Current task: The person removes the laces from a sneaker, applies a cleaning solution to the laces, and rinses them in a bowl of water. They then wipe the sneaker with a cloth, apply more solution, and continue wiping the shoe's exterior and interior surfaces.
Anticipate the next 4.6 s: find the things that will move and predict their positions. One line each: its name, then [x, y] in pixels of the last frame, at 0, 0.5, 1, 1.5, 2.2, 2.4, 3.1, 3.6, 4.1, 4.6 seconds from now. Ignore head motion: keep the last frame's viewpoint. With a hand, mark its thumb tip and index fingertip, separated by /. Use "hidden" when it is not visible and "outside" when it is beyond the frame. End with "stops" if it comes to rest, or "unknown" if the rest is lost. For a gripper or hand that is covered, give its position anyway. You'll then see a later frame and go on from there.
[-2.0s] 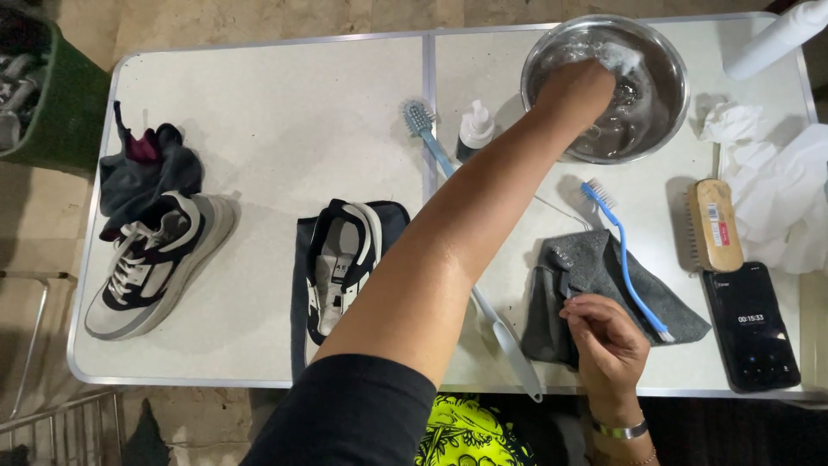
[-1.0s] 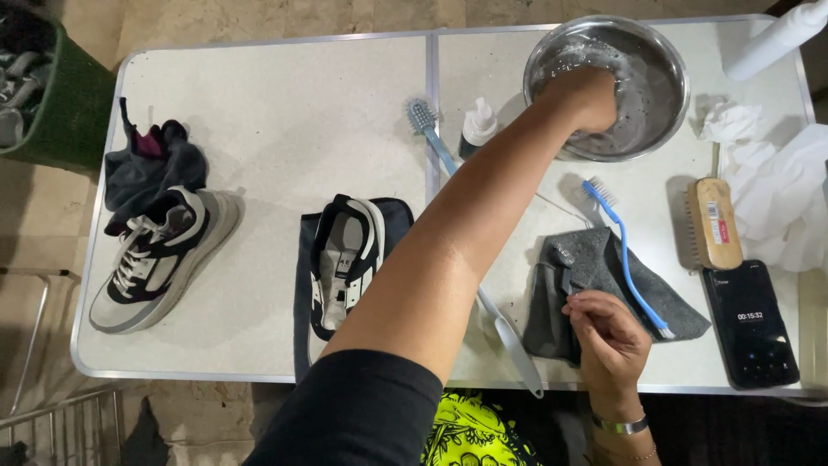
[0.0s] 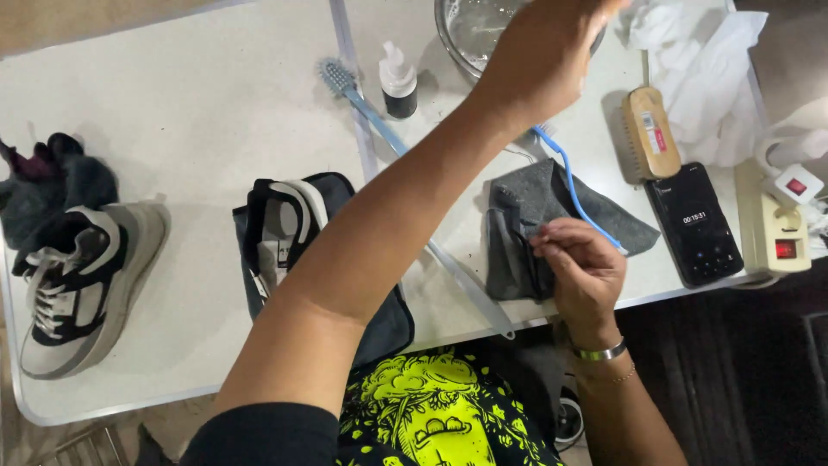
gray cleaning cloth: [550, 210] [560, 243] [552, 229] [501, 229] [517, 290] [555, 283] [404, 324] [440, 267] [403, 338] [341, 371]
small black brush: [524, 236] [539, 245] [554, 255] [569, 265] hidden hidden [567, 243] stops
bright blue curved brush: [571, 188] [595, 151] [503, 171] stops
left hand: [582, 41]/[619, 2] [529, 215]/[544, 213] [507, 211]/[518, 200] [490, 166]/[506, 154] [519, 238]/[557, 242] [546, 234]/[561, 156] [324, 297]/[312, 179] [429, 372]/[438, 318] [332, 294]/[390, 232] [343, 330]/[383, 300]
right hand: [546, 242]/[550, 237] [608, 192]/[604, 177] [500, 265]/[513, 247] [572, 280]/[572, 268] [546, 277]/[577, 283] [566, 290]/[587, 216] [462, 344]/[478, 275] [521, 248]/[511, 258] [467, 382]/[448, 355] [375, 376]/[362, 319]

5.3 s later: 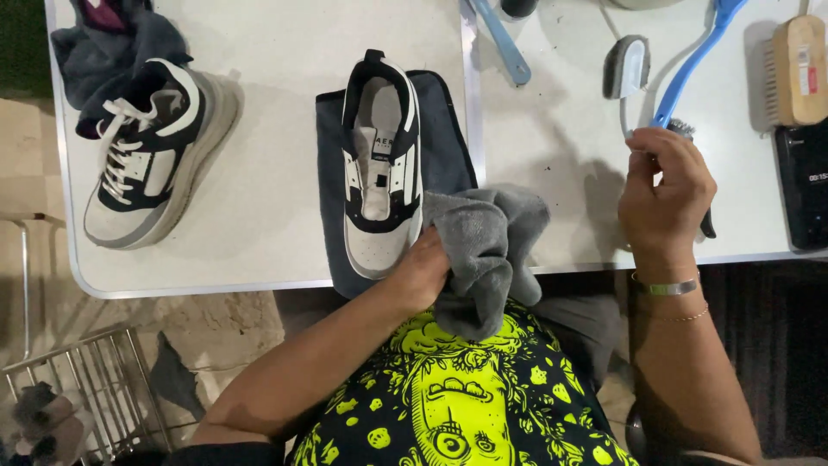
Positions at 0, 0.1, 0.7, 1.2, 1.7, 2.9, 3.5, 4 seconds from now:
gray cleaning cloth: [483, 255] [484, 258] [509, 196] [482, 241] [516, 234] [535, 214] [544, 218] [460, 211]
unlaced white and black sneaker: [382, 168] [382, 168] [382, 168] [382, 168] [382, 168] [392, 163] [411, 161] [382, 189]
gray long-handled brush: [631, 119] [641, 113] [547, 226] [595, 169] [607, 167] stops
left hand: [462, 207]/[483, 201] [460, 211]/[479, 208] [495, 189]/[517, 207] [475, 226]/[488, 220] [507, 261]/[525, 256] [372, 142]/[351, 145] [405, 151]/[381, 133] [376, 188]/[363, 201]
right hand: [647, 154]/[629, 139] [656, 151]/[638, 136] [555, 238]/[555, 220] [614, 190]/[598, 176] [557, 252]/[580, 190] [526, 227]/[537, 188] [532, 231]/[549, 192] [437, 250]/[459, 184]

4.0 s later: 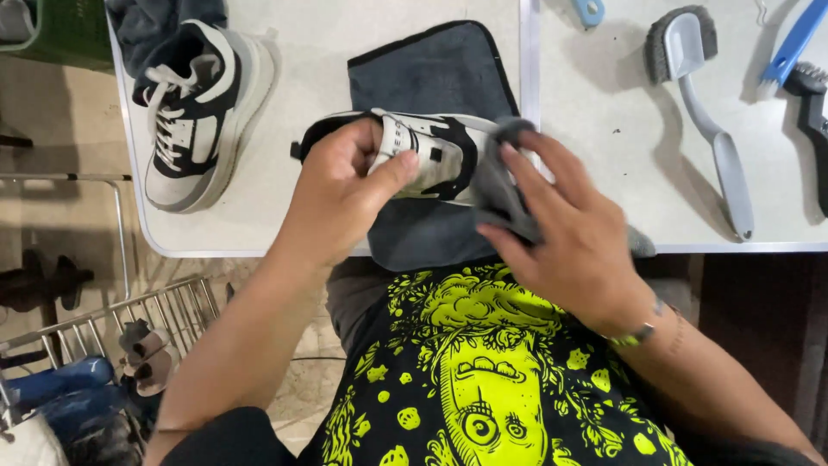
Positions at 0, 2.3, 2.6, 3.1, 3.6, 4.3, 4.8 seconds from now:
gray cleaning cloth: [507, 181] [470, 258] [461, 265] [459, 176] [496, 171] [478, 249] [486, 177]
unlaced white and black sneaker: [420, 155] [471, 164] [458, 144] [479, 146] [480, 170] [474, 170] [479, 163]
left hand: [413, 154]/[399, 169] [382, 254]/[441, 180] [367, 236]/[436, 170] [426, 267]/[458, 181] [426, 276]/[457, 208] [405, 281]/[463, 183] [410, 282]/[468, 178]
right hand: [479, 224]/[508, 150] [453, 273]/[457, 275] [468, 284]/[450, 293] [471, 229]/[451, 195] [495, 258]/[464, 218] [479, 274]/[461, 257] [481, 227]/[464, 192]

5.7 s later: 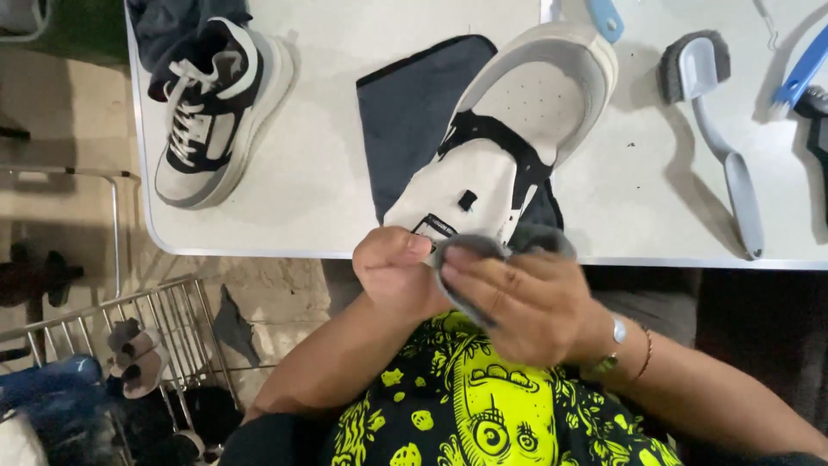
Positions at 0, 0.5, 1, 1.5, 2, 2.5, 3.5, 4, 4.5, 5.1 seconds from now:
gray cleaning cloth: [481, 252] [491, 229] [524, 262] [468, 230] [461, 232] [506, 177] [568, 204] stops
unlaced white and black sneaker: [498, 145] [487, 145] [499, 141] [510, 147] [499, 143] [494, 139] [475, 138] [465, 159] [480, 132] [491, 130]
black and white foam pump bottle: hidden hidden hidden hidden hidden hidden hidden outside [587, 192] [512, 217]
left hand: [421, 254]/[483, 225] [418, 244]/[472, 191] [435, 251]/[465, 198] [449, 286]/[483, 212] [440, 268]/[464, 207] [420, 250]/[473, 158] [412, 245]/[461, 145] [416, 241]/[461, 154] [462, 221]/[477, 133] [472, 231]/[493, 151]
right hand: [488, 291]/[459, 260] [480, 270]/[468, 249] [506, 268]/[512, 255] [487, 251]/[463, 217] [478, 272]/[450, 247] [485, 235]/[472, 208] unknown

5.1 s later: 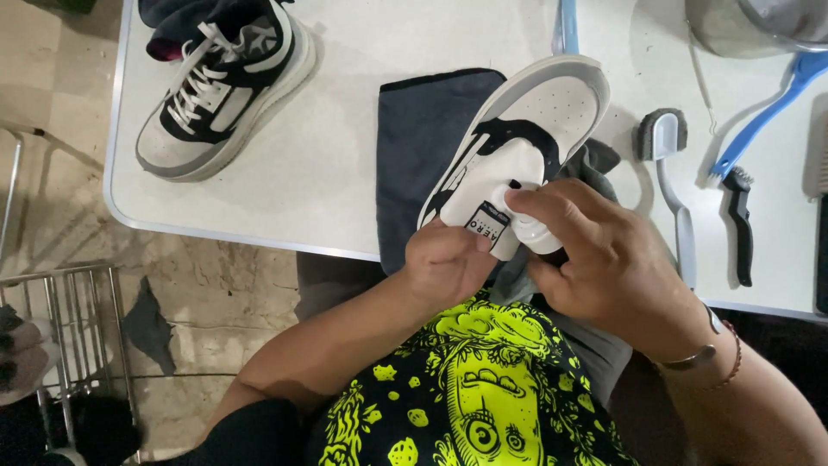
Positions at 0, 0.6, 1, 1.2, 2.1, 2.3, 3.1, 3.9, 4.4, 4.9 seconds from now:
gray cleaning cloth: [585, 171] [585, 171] [585, 171] [585, 171] [539, 175] [528, 133] [506, 166] [444, 180] [467, 183] [474, 191]
unlaced white and black sneaker: [515, 153] [517, 154] [506, 148] [473, 131] [491, 136] [486, 127] [491, 137] [499, 144] [483, 123] [480, 123]
black and white foam pump bottle: [540, 230] [573, 199] [688, 58] [647, 42] [650, 33] stops
left hand: [485, 241]/[511, 172] [480, 247]/[508, 161] [454, 244]/[482, 163] [430, 233]/[451, 140] [445, 234]/[472, 148] [442, 228]/[466, 146] [443, 235]/[478, 155] [455, 251]/[466, 225] [428, 226]/[471, 186] [419, 215]/[474, 142]
right hand: [539, 251]/[518, 199] [561, 232]/[565, 143] [671, 60]/[719, 34] [632, 39]/[671, 44] [556, 172]/[549, 144] [512, 167]/[498, 139] [524, 167]/[499, 172] [476, 175]/[457, 178] [486, 210]/[456, 209] [498, 193]/[469, 202]

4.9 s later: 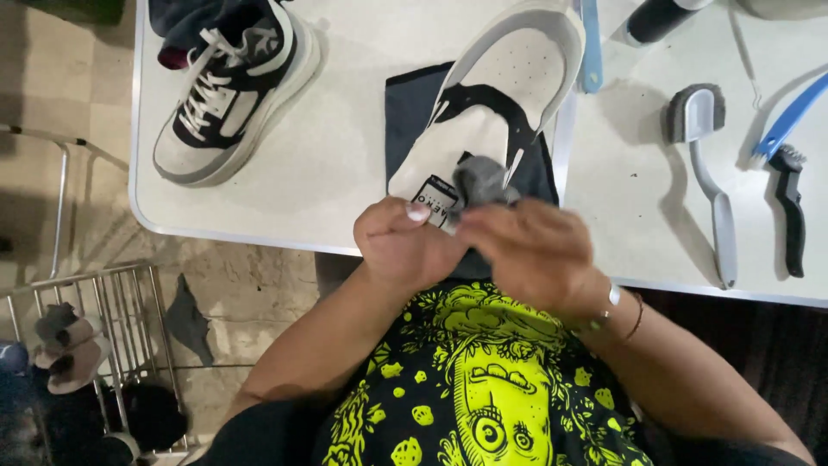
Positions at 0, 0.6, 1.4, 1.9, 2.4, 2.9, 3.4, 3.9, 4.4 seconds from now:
gray cleaning cloth: [483, 185] [524, 131] [483, 117] [515, 96] [503, 152] [523, 104] [485, 172] [448, 130] [483, 136]
unlaced white and black sneaker: [485, 114] [486, 124] [504, 113] [491, 119] [490, 111] [492, 114] [487, 107] [488, 103] [497, 97]
left hand: [425, 212]/[480, 134] [429, 220]/[477, 123] [456, 226]/[476, 195] [445, 215]/[477, 143] [437, 204]/[481, 126] [436, 204]/[477, 110] [432, 190]/[474, 119] [411, 205]/[447, 140] [421, 210]/[455, 139]
right hand: [507, 187]/[477, 197] [507, 138]/[486, 145] [486, 166]/[445, 188] [501, 142]/[474, 138] [488, 194]/[462, 188] [504, 160]/[485, 149] [500, 201]/[481, 188] [478, 153]/[436, 149] [479, 189]/[434, 169]

